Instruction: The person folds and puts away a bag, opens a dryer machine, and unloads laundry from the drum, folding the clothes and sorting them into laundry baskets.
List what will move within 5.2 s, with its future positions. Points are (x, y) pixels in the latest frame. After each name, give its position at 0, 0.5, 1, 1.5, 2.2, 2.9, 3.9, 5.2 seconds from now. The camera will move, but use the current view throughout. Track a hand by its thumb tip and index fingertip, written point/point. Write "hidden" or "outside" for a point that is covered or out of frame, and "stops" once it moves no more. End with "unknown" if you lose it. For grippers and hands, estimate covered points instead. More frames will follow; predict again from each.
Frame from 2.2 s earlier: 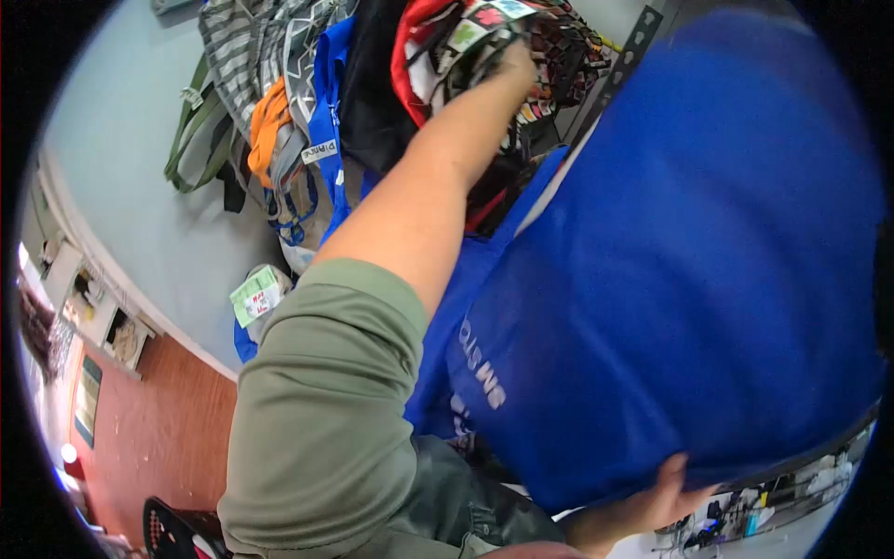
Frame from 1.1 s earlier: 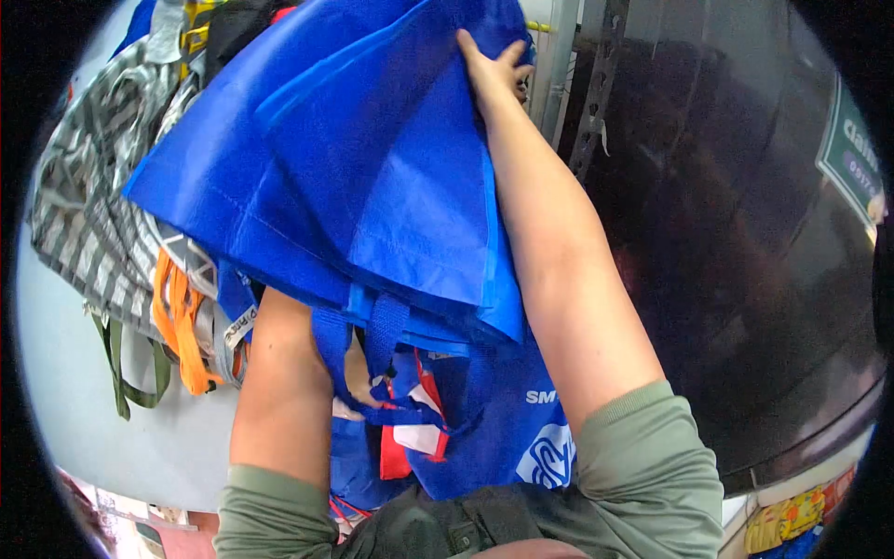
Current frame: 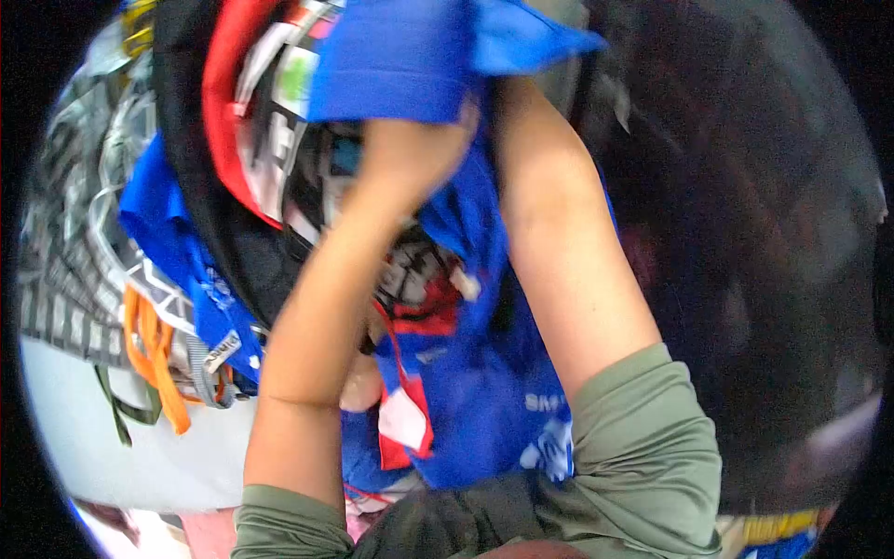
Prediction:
blue tote bag: (426, 70) (458, 68) hidden hidden hidden hidden hidden hidden
round dryer door: hidden hidden hidden hidden hidden hidden (862, 306) (875, 236)
left hand: (476, 96)/(451, 69) (441, 120)/(419, 84) outside (765, 512)/(765, 507) (760, 449)/(757, 442) (778, 445)/(773, 444) (780, 496)/(773, 497) (785, 513)/(778, 518)
right hand: (434, 43)/(446, 50) outside/(563, 535) outside unknown

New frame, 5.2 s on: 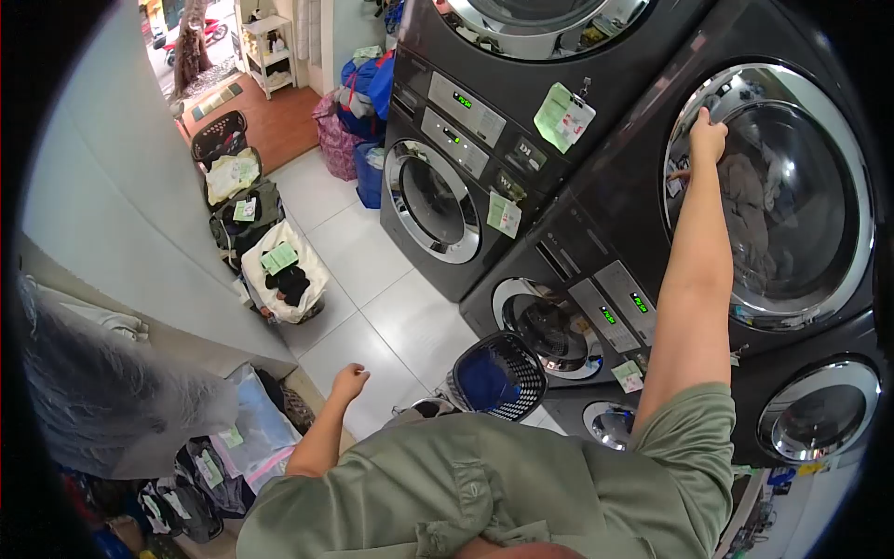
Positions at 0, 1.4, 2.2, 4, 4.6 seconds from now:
round dryer door: (768, 196) (802, 429) (809, 393) (809, 393) hidden
grey checked garment: hidden (788, 199) (788, 199) (693, 358) (611, 365)
left hand: (367, 374)/(360, 369) (755, 215)/(780, 183) (709, 202)/(703, 196) (677, 324)/(683, 315) (540, 280)/(547, 275)
right hand: (701, 105)/(713, 128) outside/(755, 558) (735, 204)/(738, 187) (749, 347)/(736, 330) (668, 422)/(672, 409)

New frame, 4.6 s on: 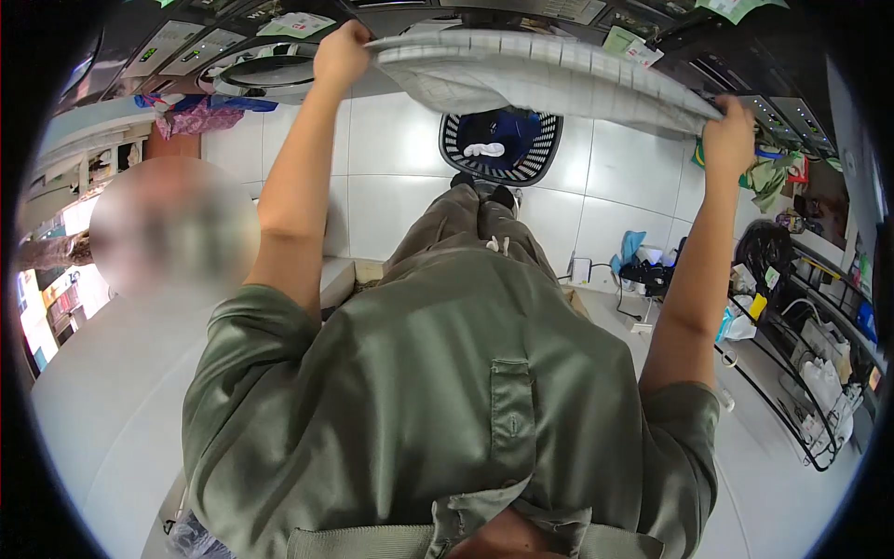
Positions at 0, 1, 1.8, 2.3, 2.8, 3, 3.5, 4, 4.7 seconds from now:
grey checked garment: (538, 77) (342, 199) (172, 213) (129, 200) (110, 196) (110, 186) (99, 171) (114, 173) (98, 179)
black laundry basket with handle slots: hidden hidden hidden hidden (113, 98) (113, 98) (100, 128) (111, 156) (118, 168)
left hand: (363, 51)/(366, 38) (302, 208)/(306, 193) (183, 198)/(191, 194) (131, 198)/(134, 200) (114, 203)/(115, 206) (113, 197)/(116, 198) (100, 172)/(103, 169) (115, 168)/(118, 165) (102, 182)/(105, 179)
right hand: (722, 122)/(719, 95) (432, 202)/(430, 193) (182, 142)/(187, 140) (148, 139)/(152, 137) (96, 138)/(104, 130) (102, 113)/(111, 112) (99, 138)/(101, 136) (111, 165)/(116, 164) (114, 197)/(116, 197)

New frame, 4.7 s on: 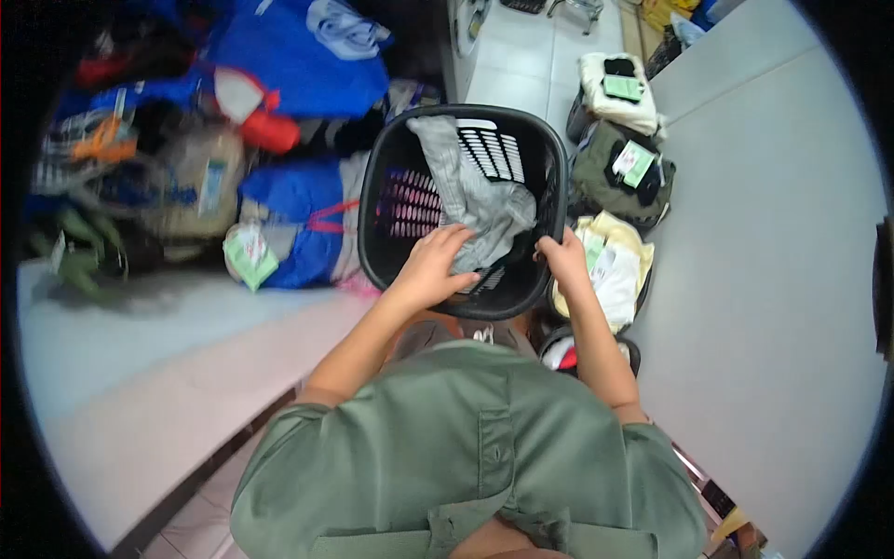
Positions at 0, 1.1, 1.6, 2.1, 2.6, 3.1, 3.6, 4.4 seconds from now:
grey checked garment: (475, 203) (621, 172) stops
black laundry basket with handle slots: (464, 210) (637, 0) outside outside outside stops
white sock: (534, 2) (534, 2) (534, 2) (534, 2) (534, 2) (531, 10) outside outside
black garment with grey band: hidden outside outside outside outside (506, 14) (524, 11) outside
small black sock: hidden hidden hidden outside outside (530, 4) outside outside
left hand: (473, 276)/(475, 244) (477, 11)/(471, 11) (517, 5)/(511, 8) (528, 3)/(517, 14) (531, 13)/(526, 16) (524, 17)/(517, 12) (530, 5)/(524, 8) outside
right hand: (543, 241)/(543, 239) (659, 29)/(663, 34) outside outside outside (536, 9)/(529, 8) outside outside

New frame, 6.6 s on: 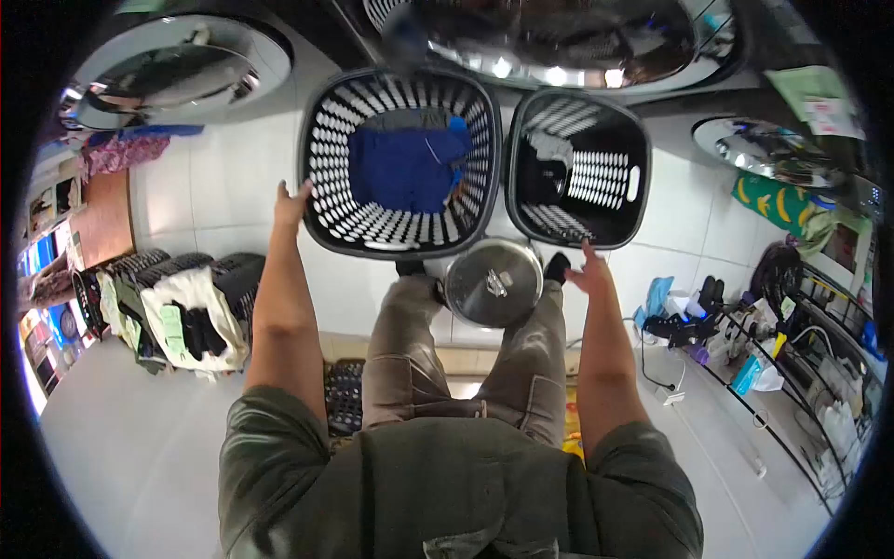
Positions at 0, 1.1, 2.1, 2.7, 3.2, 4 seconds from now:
dark grey slotted laundry basket: (401, 164) (414, 180) stops
black laundry basket with handle slots: (578, 169) (867, 387) stops

